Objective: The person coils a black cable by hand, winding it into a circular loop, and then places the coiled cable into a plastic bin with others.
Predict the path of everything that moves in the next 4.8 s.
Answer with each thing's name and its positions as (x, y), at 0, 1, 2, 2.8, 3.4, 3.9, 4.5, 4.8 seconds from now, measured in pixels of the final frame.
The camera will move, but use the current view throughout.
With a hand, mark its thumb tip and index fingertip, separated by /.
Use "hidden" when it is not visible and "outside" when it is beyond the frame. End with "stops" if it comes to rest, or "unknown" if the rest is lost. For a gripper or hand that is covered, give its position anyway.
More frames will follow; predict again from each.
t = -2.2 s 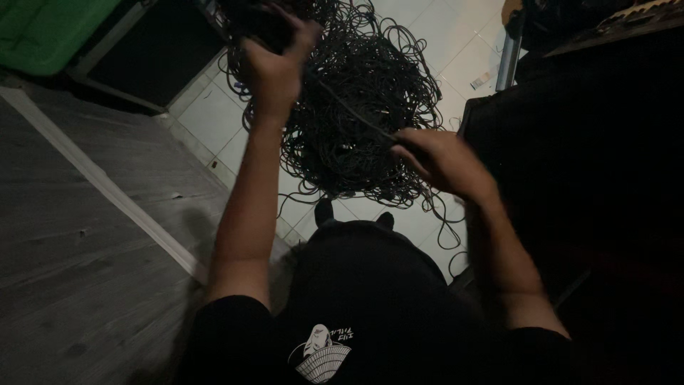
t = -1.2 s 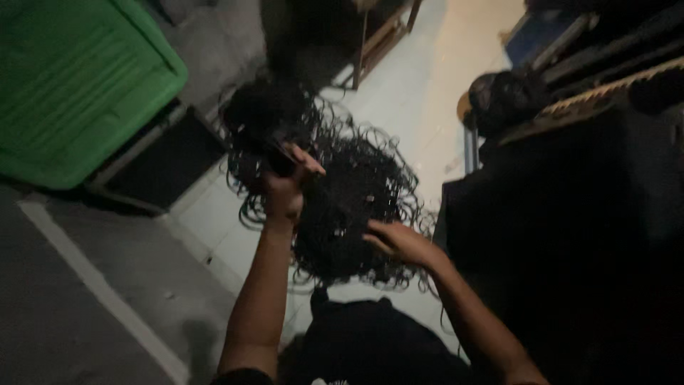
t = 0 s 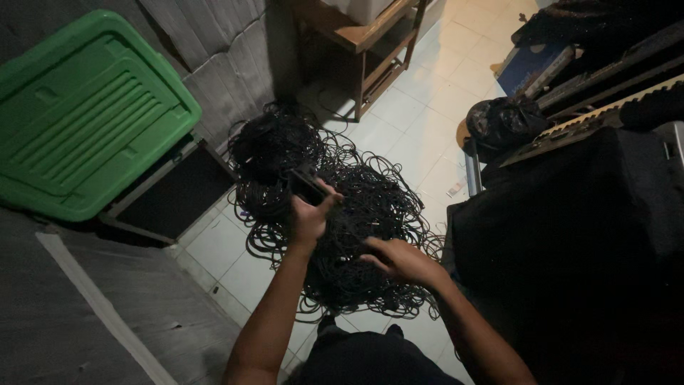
coiled black cable: (309, 187) (322, 186) (359, 211) (355, 207) (316, 190) (340, 196) (303, 179) (278, 158)
left hand: (342, 196)/(329, 190) (346, 212)/(341, 195) (345, 222)/(360, 217) (370, 219)/(357, 220) (316, 206)/(323, 198) (361, 213)/(342, 214) (302, 186)/(310, 190) (312, 168)/(299, 181)
right hand: (371, 257)/(365, 244) (370, 238)/(373, 239) (379, 218)/(371, 213) (392, 245)/(375, 226) (362, 242)/(368, 249) (389, 232)/(381, 224) (367, 226)/(375, 234) (373, 224)/(375, 225)

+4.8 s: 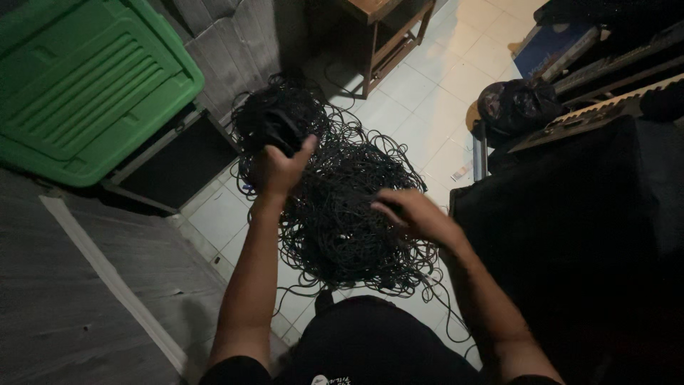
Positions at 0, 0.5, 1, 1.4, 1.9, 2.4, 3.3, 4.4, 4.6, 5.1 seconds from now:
coiled black cable: (280, 130) (364, 189) (266, 126) (369, 184) (331, 146) (304, 144) (277, 138) (291, 121) (265, 118) (389, 207)
left hand: (316, 144)/(301, 156) (344, 212)/(364, 195) (270, 123)/(274, 124) (380, 198)/(372, 194) (330, 160)/(341, 152) (341, 169)/(323, 179) (323, 156)/(312, 152) (301, 147)/(309, 134) (312, 128)/(301, 125) (375, 235)/(389, 211)
right hand: (375, 207)/(377, 208) (385, 161)/(388, 168) (378, 232)/(376, 220) (412, 180)/(416, 169) (384, 200)/(388, 211) (406, 206)/(403, 197) (376, 243)/(376, 243) (379, 212)/(387, 222) (386, 230)/(391, 229) (402, 166)/(404, 165)

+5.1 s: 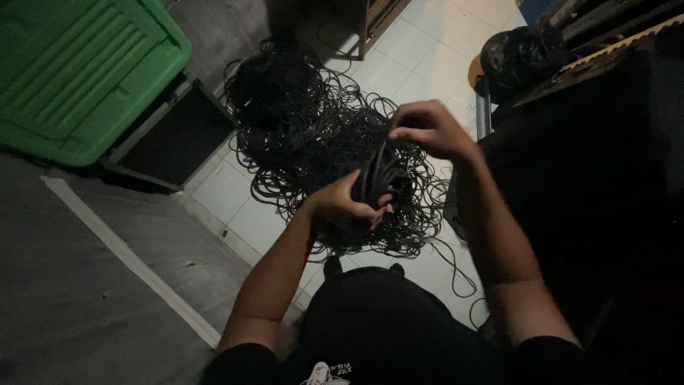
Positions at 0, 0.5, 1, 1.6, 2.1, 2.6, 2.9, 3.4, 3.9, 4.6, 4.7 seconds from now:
coiled black cable: (382, 182) (276, 111) (310, 124) (322, 151) (231, 87) (356, 152) (365, 166) (246, 102) (315, 117) (359, 154) (335, 143)
left hand: (369, 213)/(381, 187) (274, 124)/(282, 110) (348, 158)/(330, 151) (294, 179)/(335, 153) (273, 96)/(265, 83) (365, 189)/(351, 165) (351, 189)/(374, 168) (273, 111)/(268, 93) (351, 139)/(329, 125) (346, 176)/(370, 157) (325, 157)/(345, 135)
right hand: (392, 137)/(395, 136) (360, 186)/(359, 187) (392, 168)/(382, 154) (371, 150)/(387, 160) (378, 191)/(386, 191) (411, 125)/(402, 111) (384, 134)/(385, 142) (372, 203)/(374, 199) (417, 161)/(405, 155) (373, 167)/(368, 155) (365, 179)/(359, 172)

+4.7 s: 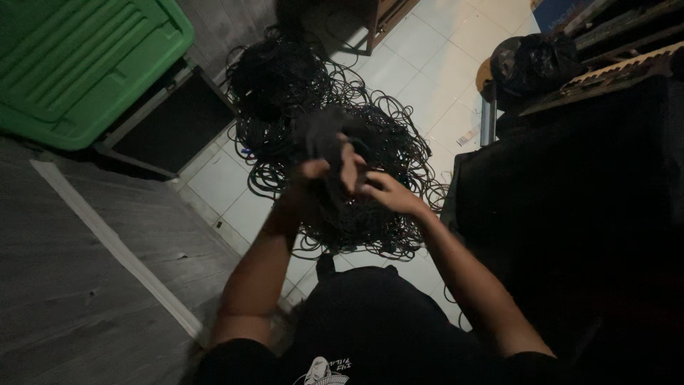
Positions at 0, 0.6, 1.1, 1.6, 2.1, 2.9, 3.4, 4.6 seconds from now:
coiled black cable: (337, 150) (274, 117) (380, 189) (352, 166) (248, 98) (380, 204) (358, 173) (378, 182)
left hand: (327, 164)/(348, 144) (314, 133)/(302, 142) (371, 222)/(386, 202) (337, 194)/(363, 168) (288, 115)/(276, 100) (342, 199)/(376, 205) (327, 163)/(365, 165) (362, 184)/(370, 155)
right hand: (362, 188)/(357, 180) (387, 202)/(374, 187) (394, 161)/(402, 147) (364, 166)/(359, 157) (375, 199)/(376, 198) (377, 139)/(374, 133) (382, 175)/(368, 137) (395, 153)/(388, 146)

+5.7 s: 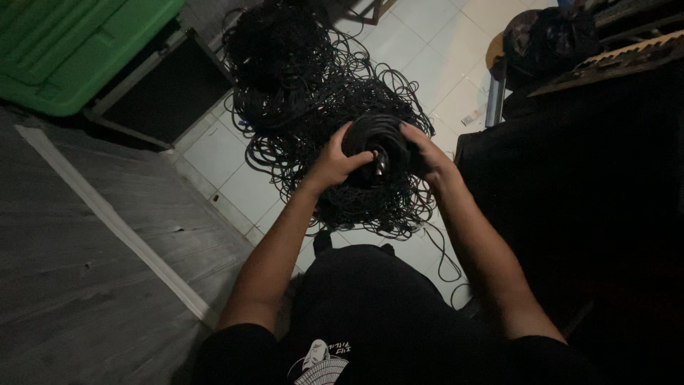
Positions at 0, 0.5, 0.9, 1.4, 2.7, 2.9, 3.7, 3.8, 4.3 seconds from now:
coiled black cable: (378, 152) (379, 148) (377, 142) (381, 146) (425, 167) (420, 161) (465, 64) (475, 48) outside
left hand: (371, 155)/(366, 123) (374, 150)/(364, 125) (372, 144)/(359, 119) (375, 148)/(368, 124) (413, 167)/(409, 141) (409, 156)/(408, 131) (462, 57)/(458, 48) (472, 39)/(468, 31) outside
right hand: (403, 125)/(385, 122) (401, 135)/(389, 118) (424, 126)/(399, 113) (408, 143)/(398, 121) (480, 145)/(474, 144) (471, 136)/(469, 125) (475, 68)/(498, 39) (486, 52)/(508, 27) outside

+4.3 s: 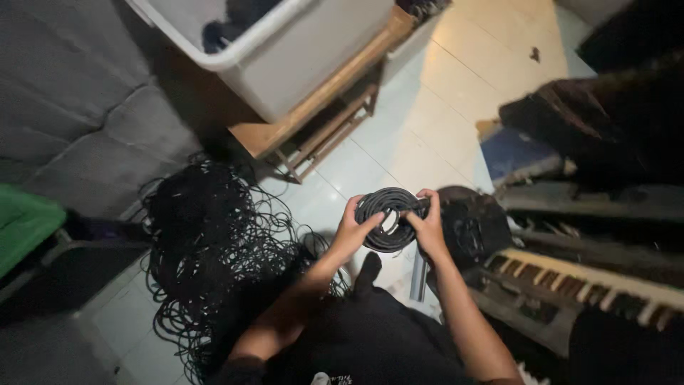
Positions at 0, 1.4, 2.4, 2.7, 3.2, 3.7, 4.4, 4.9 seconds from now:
coiled black cable: (389, 219) (336, 16) outside outside outside outside stops
left hand: (380, 212)/(369, 193) (331, 42)/(310, 16) outside outside (321, 0)/outside outside (350, 11)/(345, 8) (324, 65)/(315, 59)
right hand: (404, 210)/(419, 192) (358, 39)/(367, 13) outside outside outside outside outside (323, 25)/(313, 23)

